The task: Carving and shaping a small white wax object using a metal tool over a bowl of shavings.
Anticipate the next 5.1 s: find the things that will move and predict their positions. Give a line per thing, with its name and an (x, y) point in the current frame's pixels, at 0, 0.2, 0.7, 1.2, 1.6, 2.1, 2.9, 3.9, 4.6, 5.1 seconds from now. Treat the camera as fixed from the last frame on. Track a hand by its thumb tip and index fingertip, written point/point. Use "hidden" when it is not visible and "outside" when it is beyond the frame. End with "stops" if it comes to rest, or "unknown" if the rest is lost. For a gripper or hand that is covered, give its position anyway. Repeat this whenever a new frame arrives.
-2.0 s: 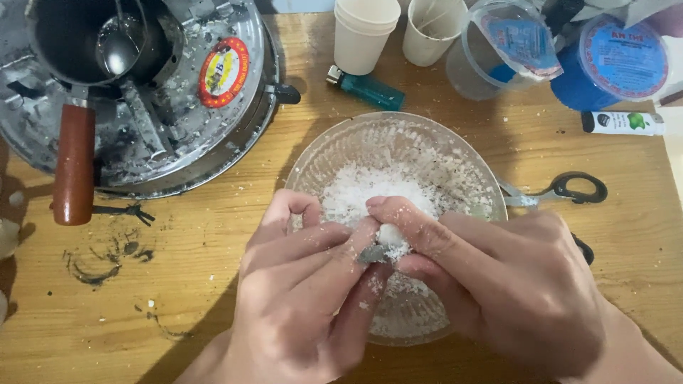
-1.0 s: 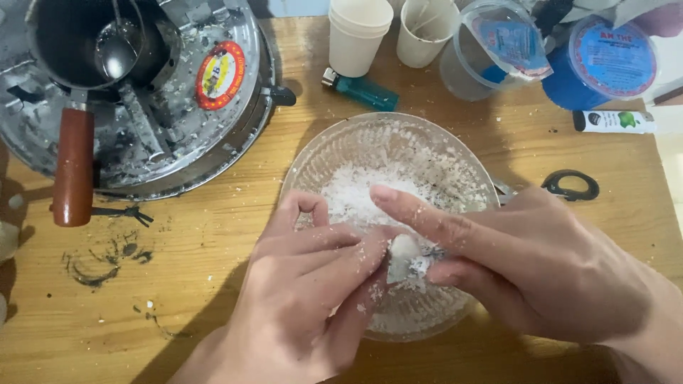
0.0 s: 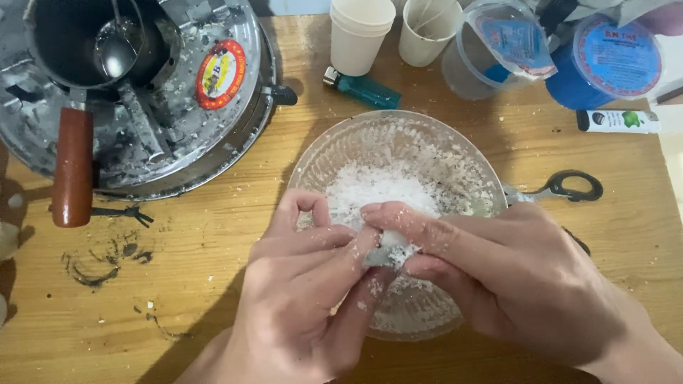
small white wax piece: (392, 240) (380, 225) (406, 240) (413, 273) (405, 268) (407, 252) (406, 243) (384, 217) (390, 215) (375, 210)
metal craft knife: (381, 257) (370, 231) (424, 253) (431, 283) (415, 266) (421, 264) (411, 252) (379, 220) (412, 198) (430, 188)
left hand: (390, 258)/(383, 257) (377, 242)/(353, 287) (395, 259)/(399, 246) (405, 285)/(361, 310) (409, 282)/(386, 303) (401, 271)/(420, 236) (397, 258)/(396, 248) (383, 234)/(358, 277) (375, 235)/(376, 208) (364, 232)/(361, 198)
right hand: (416, 259)/(380, 211) (404, 239)/(385, 193) (451, 261)/(393, 210) (453, 280)/(387, 237) (436, 270)/(376, 233) (447, 270)/(389, 207) (441, 260)/(382, 211) (403, 236)/(369, 196) (456, 197)/(412, 172) (468, 177)/(449, 164)

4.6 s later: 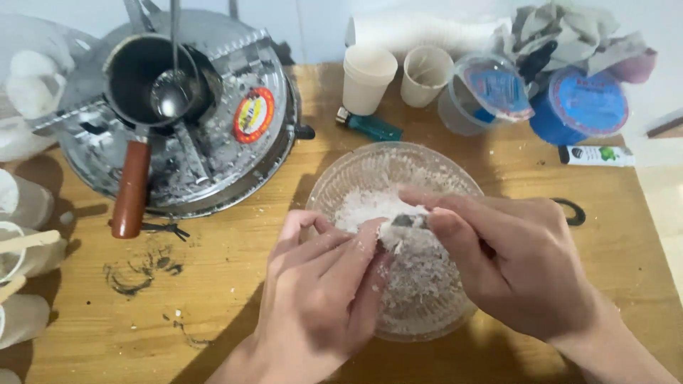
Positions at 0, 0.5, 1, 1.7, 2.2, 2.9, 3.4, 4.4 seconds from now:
small white wax piece: (393, 234) (381, 229) (377, 232) (376, 231) (377, 231) (375, 233) (394, 236) hidden
metal craft knife: (411, 221) (426, 213) (436, 216) (424, 209) (429, 220) (434, 233) (415, 268) (449, 229)
left hand: (381, 250)/(381, 228) (371, 247)/(370, 219) (372, 249)/(367, 227) (370, 245)/(368, 222) (372, 246)/(367, 224) (375, 239)/(365, 218) (380, 247)/(377, 224) (392, 235)/(406, 230)
right hand: (446, 220)/(411, 200) (456, 204)/(442, 193) (409, 238)/(459, 214) (454, 207)/(470, 224) (409, 233)/(471, 227) (435, 221)/(449, 228) (441, 243)/(422, 235) (443, 237)/(479, 266)

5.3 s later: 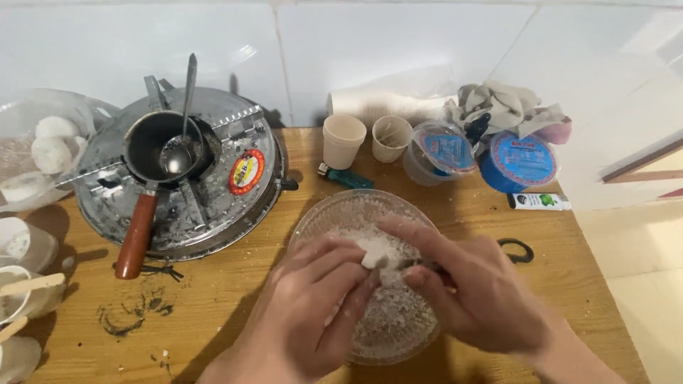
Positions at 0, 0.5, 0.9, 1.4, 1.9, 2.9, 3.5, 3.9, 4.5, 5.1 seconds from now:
small white wax piece: (375, 257) (380, 268) (370, 272) (367, 266) (365, 264) (361, 265) (369, 271) (366, 270) hidden hidden
metal craft knife: (411, 263) (393, 283) (378, 288) (378, 286) (377, 286) (394, 271) (384, 288) (378, 291) (401, 247) (375, 282)
left hand: (371, 282)/(365, 284) (367, 291)/(367, 253) (363, 288)/(355, 258) (361, 284)/(355, 258) (357, 282)/(355, 248) (363, 282)/(353, 255) (362, 287)/(361, 256) (366, 283)/(359, 248) (352, 262)/(342, 262) (354, 278)/(348, 198)
right hand: (404, 275)/(382, 222) (387, 292)/(377, 232) (381, 293)/(366, 241) (379, 294)/(367, 240) (374, 294)/(366, 242) (403, 283)/(391, 230) (389, 293)/(372, 236) (387, 299)/(372, 238) (393, 250)/(406, 247) (389, 270)/(381, 225)

